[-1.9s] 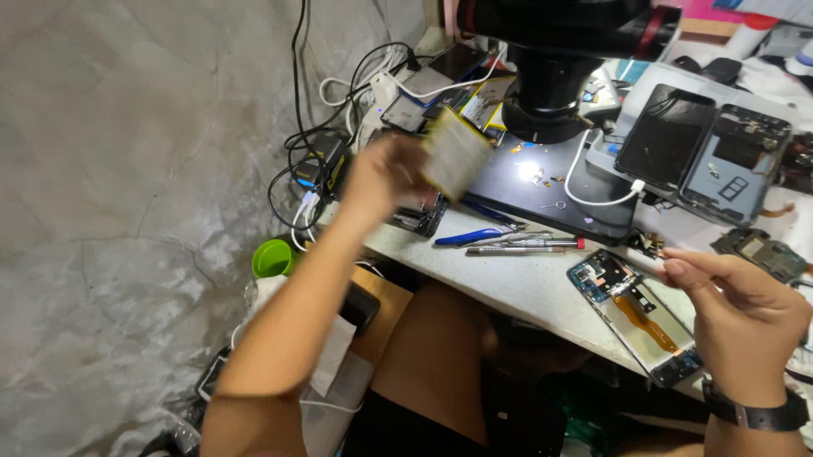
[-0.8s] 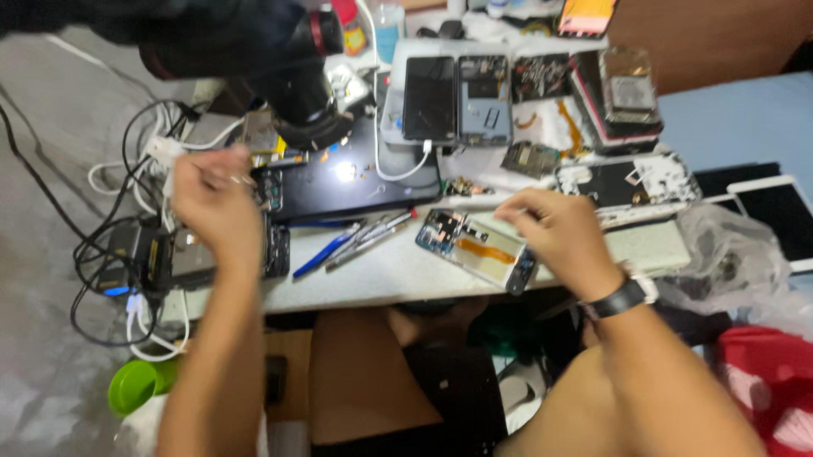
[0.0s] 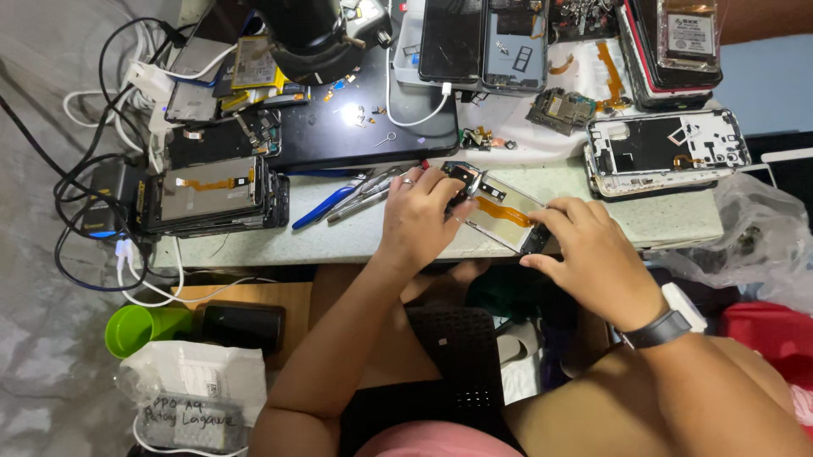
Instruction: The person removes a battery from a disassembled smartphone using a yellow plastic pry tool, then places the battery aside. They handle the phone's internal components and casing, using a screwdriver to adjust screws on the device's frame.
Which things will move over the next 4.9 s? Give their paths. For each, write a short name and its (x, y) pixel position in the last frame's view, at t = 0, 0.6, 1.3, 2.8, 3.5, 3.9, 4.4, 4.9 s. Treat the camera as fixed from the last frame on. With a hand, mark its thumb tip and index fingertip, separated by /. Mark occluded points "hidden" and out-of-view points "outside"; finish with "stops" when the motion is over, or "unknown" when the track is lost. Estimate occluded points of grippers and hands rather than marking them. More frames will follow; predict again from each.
disassembled smartphone frame: (495, 212) (483, 226) (537, 172) (540, 134) (562, 125) (570, 88) (573, 81) (571, 81)
left hand: (471, 205)/(459, 192) (454, 192)/(446, 190) (508, 123)/(500, 104) (533, 93)/(535, 64) (555, 100)/(554, 67) (568, 107)/(568, 80) stops
right hand: (525, 264)/(532, 216) (509, 259)/(529, 237) (554, 163)/(551, 143) (560, 124)/(571, 107) (578, 119)/(586, 111) (583, 117)/(592, 100) stops

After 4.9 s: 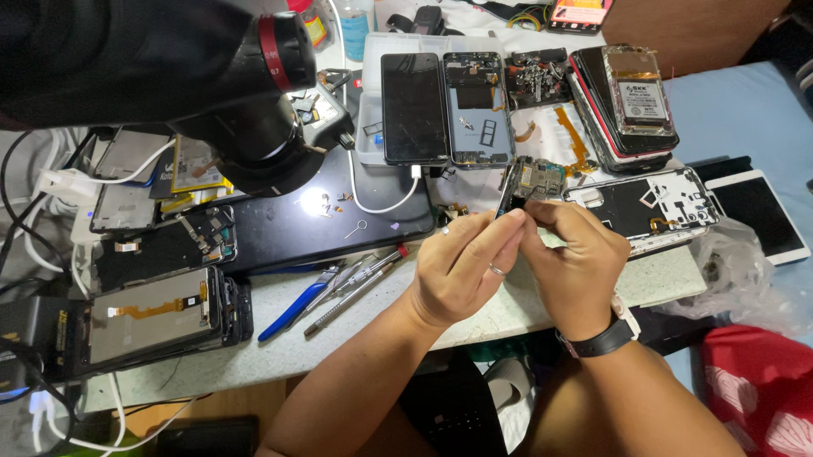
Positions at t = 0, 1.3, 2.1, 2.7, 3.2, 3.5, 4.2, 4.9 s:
disassembled smartphone frame: (509, 199) (448, 221) (465, 214) (472, 217) (479, 215) (530, 192) (523, 198) (529, 188)
copper-backed flexible display panel: hidden hidden hidden hidden hidden (527, 187) (519, 199) (491, 205)
left hand: (515, 231)/(513, 210) (420, 173)/(410, 147) (437, 182)/(422, 152) (449, 184)/(434, 156) (461, 197)/(439, 150) (505, 232)/(498, 192) (490, 203)/(451, 146) (411, 170)/(406, 160)
right hand: (526, 215)/(534, 205) (492, 264)/(500, 255) (491, 249)/(519, 204) (459, 266)/(498, 221) (479, 259)/(488, 225) (576, 209)/(505, 194) stops

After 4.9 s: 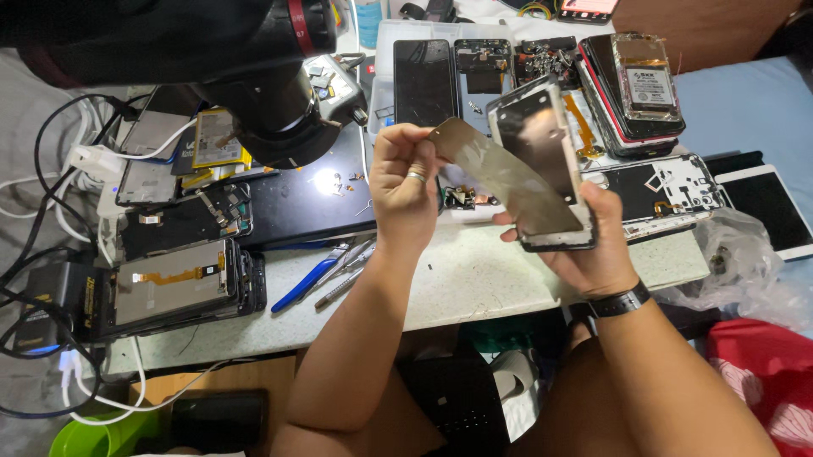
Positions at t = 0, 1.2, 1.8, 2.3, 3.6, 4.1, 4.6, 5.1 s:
disassembled smartphone frame: (544, 163) (591, 156) (515, 268) (486, 260) (490, 266) stops
copper-backed flexible display panel: (506, 178) (470, 225) (404, 228) (415, 231) (699, 144) outside outside (619, 114)
left hand: (428, 144)/(424, 134) (454, 156)/(455, 133) (420, 155)/(430, 141) (407, 145)/(431, 148) (454, 159)/(454, 165) (509, 185)/(502, 190) (509, 190)/(500, 194) (478, 193)/(476, 190)
right hand: (588, 182)/(516, 171) (641, 177)/(562, 151) (550, 258)/(530, 251) (495, 250)/(492, 214) (723, 185)/(721, 184) outside outside (672, 147)/(679, 150)

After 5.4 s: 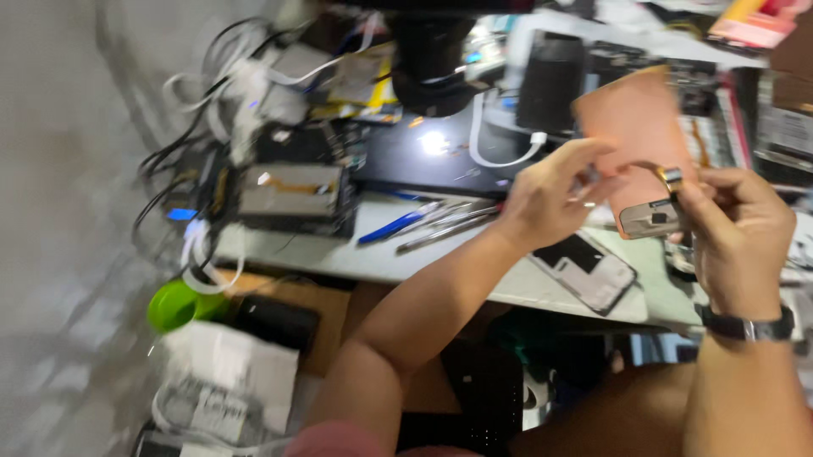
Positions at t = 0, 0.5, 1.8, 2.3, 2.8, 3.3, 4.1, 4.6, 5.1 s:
disassembled smartphone frame: (582, 269) (582, 269) (543, 243) (546, 252) (543, 248) (541, 255) (540, 252) (544, 263) (540, 257)
copper-backed flexible display panel: (638, 150) (453, 233) (316, 50) (244, 191) (229, 332) (283, 190) stops
left hand: (618, 185)/(610, 151) (427, 262)/(432, 241) (274, 53)/(285, 34) (197, 199)/(203, 170) (193, 320)/(210, 310) (254, 167)/(269, 155) (476, 238)/(481, 217) (462, 232)/(464, 219) (463, 232)/(458, 229)
right hand: (690, 187)/(692, 187) (555, 273)/(537, 240) (551, 289)/(549, 253) (565, 280)/(561, 245) (555, 272)/(556, 241) (563, 274)/(564, 239) (563, 298)/(565, 236) (573, 308)/(564, 250) (560, 280)/(559, 238)

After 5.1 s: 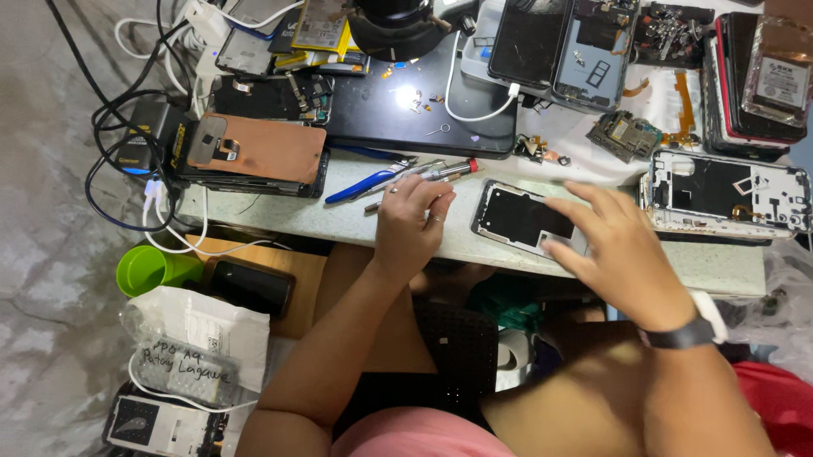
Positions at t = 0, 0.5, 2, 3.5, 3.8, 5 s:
left hand: (452, 195)/(447, 191) (483, 235)/(475, 221) stops
right hand: (550, 247)/(552, 204) (503, 188)/(491, 185) (506, 199)/(513, 198) (492, 211)/(506, 212) (499, 206)/(507, 204) (498, 197)/(497, 185)

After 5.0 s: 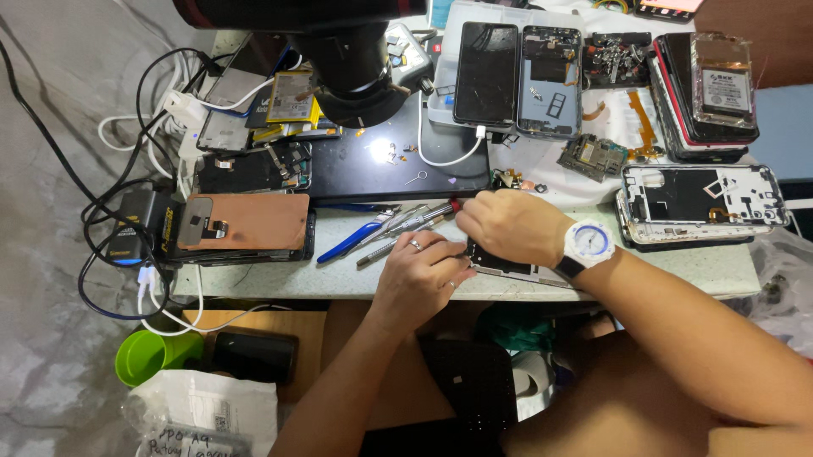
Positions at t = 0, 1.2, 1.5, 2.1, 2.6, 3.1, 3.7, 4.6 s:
disassembled smartphone frame: (518, 261) (518, 261) (531, 264) (612, 260) (612, 260) (612, 260) (527, 267) (524, 266)
slim metal precision knife: (377, 255) hidden hidden (433, 260) (441, 255) (448, 258) (389, 274) (430, 276)
left hand: (472, 274)/(463, 265) (408, 242)/(397, 239) (409, 243)/(408, 236) (412, 248)/(415, 242) (430, 261)/(421, 256) (441, 268)/(434, 257) (437, 263)/(444, 258) (462, 263)/(452, 254)
right hand: (479, 236)/(476, 224) (568, 273)/(551, 264) (587, 268)/(550, 252) (459, 263)/(466, 245) (460, 259)/(466, 251) (505, 258)/(496, 240) (507, 250)/(515, 245) (487, 293)/(485, 246)

